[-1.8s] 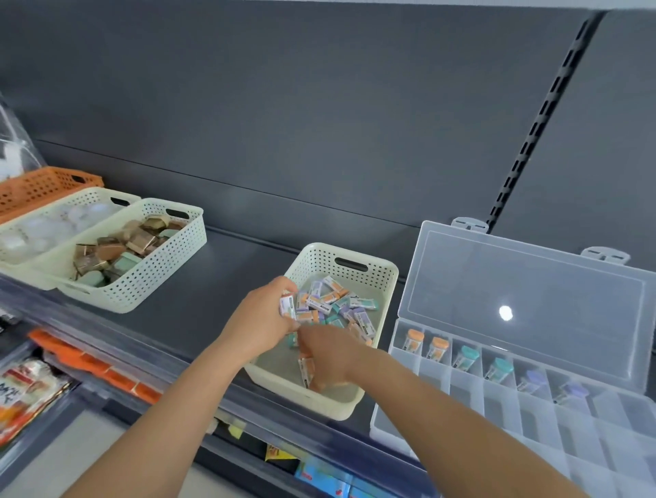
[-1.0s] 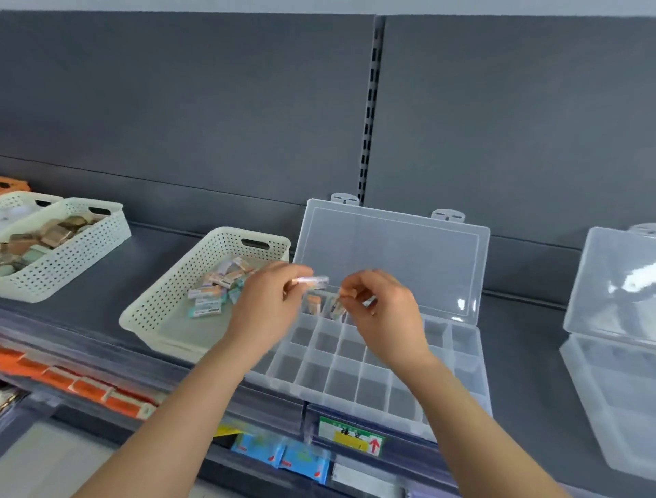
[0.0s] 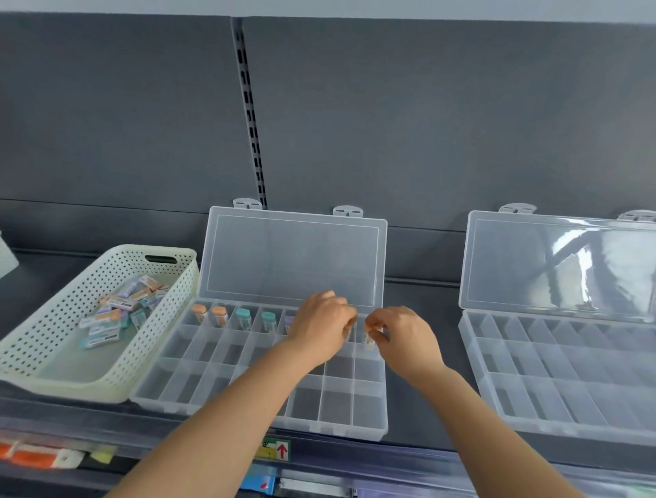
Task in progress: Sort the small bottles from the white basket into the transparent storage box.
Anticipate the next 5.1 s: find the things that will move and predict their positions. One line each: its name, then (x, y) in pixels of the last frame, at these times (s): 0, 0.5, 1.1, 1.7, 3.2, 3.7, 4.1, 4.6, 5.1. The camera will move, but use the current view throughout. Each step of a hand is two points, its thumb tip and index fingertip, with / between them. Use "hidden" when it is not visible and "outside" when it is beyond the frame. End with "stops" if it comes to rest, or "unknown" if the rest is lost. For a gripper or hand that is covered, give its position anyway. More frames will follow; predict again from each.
small teal-capped bottle: hidden hidden hidden (107, 337) (182, 343) (180, 345) (179, 347) stops
small teal-capped bottle: hidden hidden hidden hidden (187, 347) (181, 347) (175, 348) (169, 348) (169, 348)
small orange-capped bottle: hidden hidden hidden hidden hidden hidden hidden (103, 291) (199, 318)
small orange-capped bottle: hidden hidden hidden hidden hidden hidden hidden (129, 285) (235, 321)
left hand: (349, 319)/(351, 320) (303, 300)/(310, 289) (79, 334)/(96, 332) (86, 336)/(92, 330) (184, 335)/(190, 330) (99, 300)/(115, 304) (100, 317)/(110, 310) (117, 286)/(119, 279) (211, 320)/(215, 316)
right hand: (377, 331)/(368, 329) (329, 318)/(328, 301) (127, 314)/(133, 307) (142, 322)/(144, 321) (202, 346)/(195, 340) (143, 312)/(143, 309) (147, 313)/(151, 310) (137, 286)/(134, 277) (241, 315)/(240, 309)

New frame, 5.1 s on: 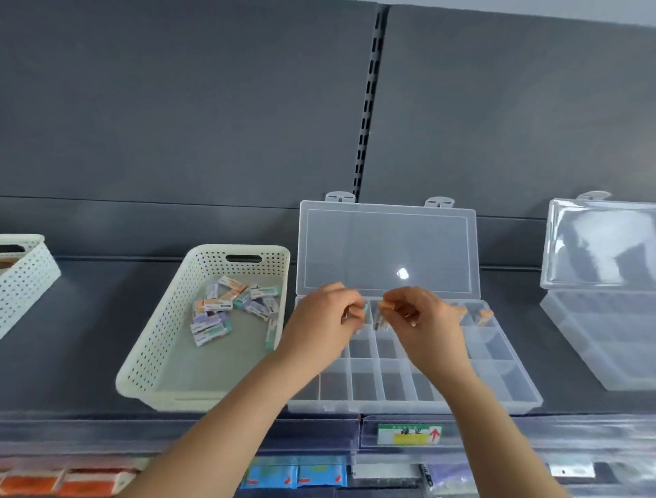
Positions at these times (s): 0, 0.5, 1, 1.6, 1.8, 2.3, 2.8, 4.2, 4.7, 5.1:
small orange-capped bottle: (346, 313) (369, 341) (366, 346) hidden hidden hidden hidden hidden hidden hidden
small orange-capped bottle: (381, 314) (390, 345) stops
small purple-capped bottle: hidden hidden hidden hidden hidden (223, 331) (259, 286) (415, 345) hidden hidden
small purple-capped bottle: hidden hidden hidden hidden hidden hidden (301, 280) (444, 340) (411, 346) (424, 346)
left hand: (362, 314)/(363, 311) (375, 333)/(372, 328) (371, 337)/(366, 334) (220, 307)/(234, 304) (209, 323)/(227, 315) (224, 344)/(217, 336) (272, 281)/(270, 278) (422, 335)/(422, 317) (394, 338)/(391, 333) (378, 326)/(380, 309)
right hand: (385, 308)/(385, 302) (389, 335)/(385, 328) (388, 340)/(386, 331) (275, 310)/(270, 301) (251, 317)/(258, 307) (250, 308)/(247, 300) (295, 279)/(298, 264) (438, 344)/(436, 335) (413, 346)/(414, 340) (396, 334)/(395, 321)

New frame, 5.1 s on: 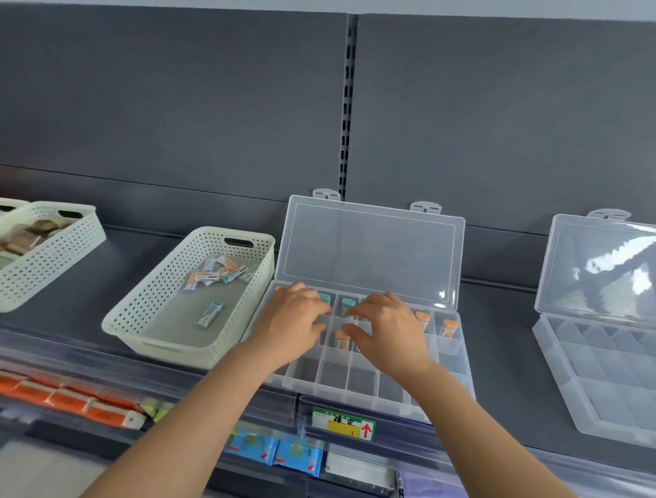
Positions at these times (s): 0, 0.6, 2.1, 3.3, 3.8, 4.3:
small purple-capped bottle: (375, 344) (395, 347) stops
small orange-capped bottle: hidden hidden (387, 308) (420, 350) stops
small teal-capped bottle: hidden hidden (419, 314) hidden (451, 359) (451, 359)
left hand: (327, 315)/(336, 301) (183, 283)/(201, 272) (385, 303)/(390, 296) (401, 323)/(404, 306) (209, 298)/(212, 291) (185, 282)/(201, 272)
right hand: (345, 326)/(348, 315) (223, 282)/(230, 272) (422, 315)/(421, 303) (427, 335)/(423, 318) (269, 288)/(265, 280) (235, 283)/(233, 273)

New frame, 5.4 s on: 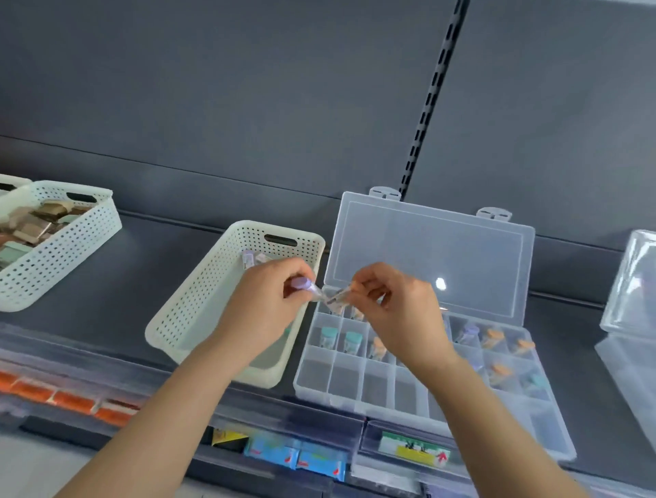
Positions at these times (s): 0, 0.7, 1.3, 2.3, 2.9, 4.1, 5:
small purple-capped bottle: (309, 287) (323, 371) stops
small orange-capped bottle: (343, 295) (347, 376) stops
small teal-capped bottle: (254, 321) (254, 321) (254, 321) (246, 322) (318, 288) (378, 382) (374, 382)
small teal-capped bottle: (296, 281) (296, 281) (296, 281) (291, 285) (357, 286) (410, 395) hidden
left hand: (313, 290)/(313, 286) (330, 359)/(332, 360) (329, 352)/(335, 327) (250, 332)/(252, 303) (324, 288)/(325, 282) (391, 374)/(395, 357) (238, 295)/(248, 290)
right hand: (348, 294)/(355, 287) (354, 375)/(349, 380) (339, 354)/(333, 345) (295, 273)/(297, 266) (351, 287)/(361, 271) (403, 382)/(401, 360) (283, 297)/(294, 277)

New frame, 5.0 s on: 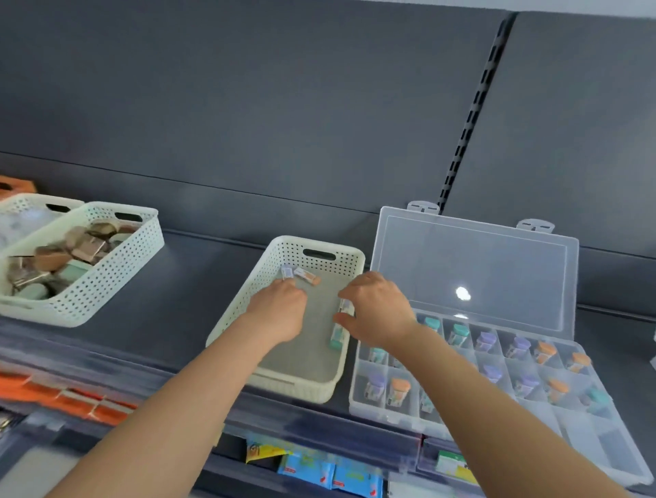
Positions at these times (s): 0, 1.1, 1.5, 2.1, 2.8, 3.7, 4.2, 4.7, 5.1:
small purple-capped bottle: (287, 272) (334, 272) (358, 273) (547, 365) (543, 404) (526, 407) (521, 428) (511, 426) (507, 423)
small purple-capped bottle: (345, 307) (326, 288) (415, 299) (556, 396) (560, 423) (551, 432) (548, 433) (546, 435) (556, 437)
left hand: (285, 310)/(293, 305) (292, 315)/(291, 291) (354, 256)/(358, 275) (534, 349)/(568, 332) (551, 406)/(547, 394) (516, 393)/(525, 381) (520, 404)/(523, 400) (516, 408)/(517, 404) (522, 408)/(519, 389)
right hand: (332, 312)/(340, 292) (346, 287)/(329, 275) (424, 300)/(416, 291) (564, 387)/(562, 382) (561, 412)/(550, 401) (542, 413)/(534, 402) (536, 416)/(527, 403) (533, 423)/(527, 413) (533, 420)/(528, 398)

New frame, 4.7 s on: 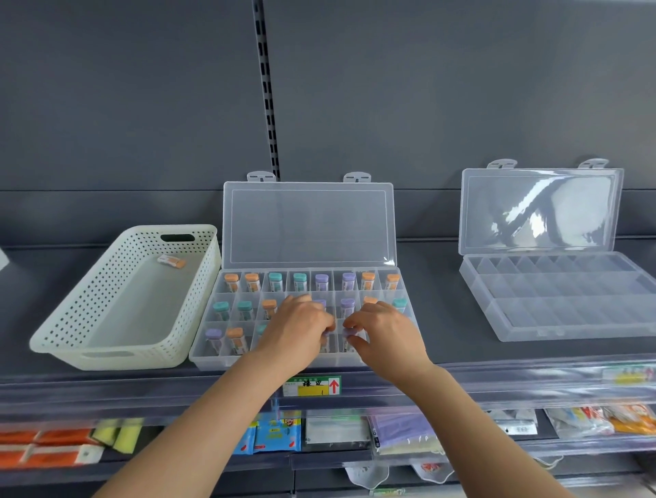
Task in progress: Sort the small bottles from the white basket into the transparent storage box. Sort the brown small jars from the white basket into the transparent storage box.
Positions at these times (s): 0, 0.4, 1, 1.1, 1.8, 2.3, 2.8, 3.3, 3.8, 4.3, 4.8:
small orange-capped bottle: (171, 261) (171, 261) (171, 261) (171, 261) (177, 270) (186, 232) (320, 272) (385, 323) (384, 341) hidden hidden
small teal-capped bottle: (189, 307) (189, 307) (189, 307) (189, 307) (191, 278) (194, 254) (350, 281) (408, 310) (408, 338) (407, 339) hidden
left hand: (331, 327)/(336, 323) (332, 325)/(334, 311) (172, 280)/(175, 270) (144, 283)/(161, 268) (171, 266)/(176, 263) (196, 231)/(199, 220) (334, 277)/(323, 266) (387, 310)/(387, 308) (391, 327)/(384, 323) (388, 331)/(383, 312) (256, 319)/(249, 300)
right hand: (346, 334)/(342, 328) (339, 331)/(339, 316) (206, 282)/(205, 272) (179, 279)/(181, 266) (168, 307)/(181, 287) (204, 240)/(207, 257) (354, 270)/(351, 266) (406, 309)/(406, 305) (400, 330)/(401, 328) (398, 328)/(396, 318) (303, 306)/(299, 278)

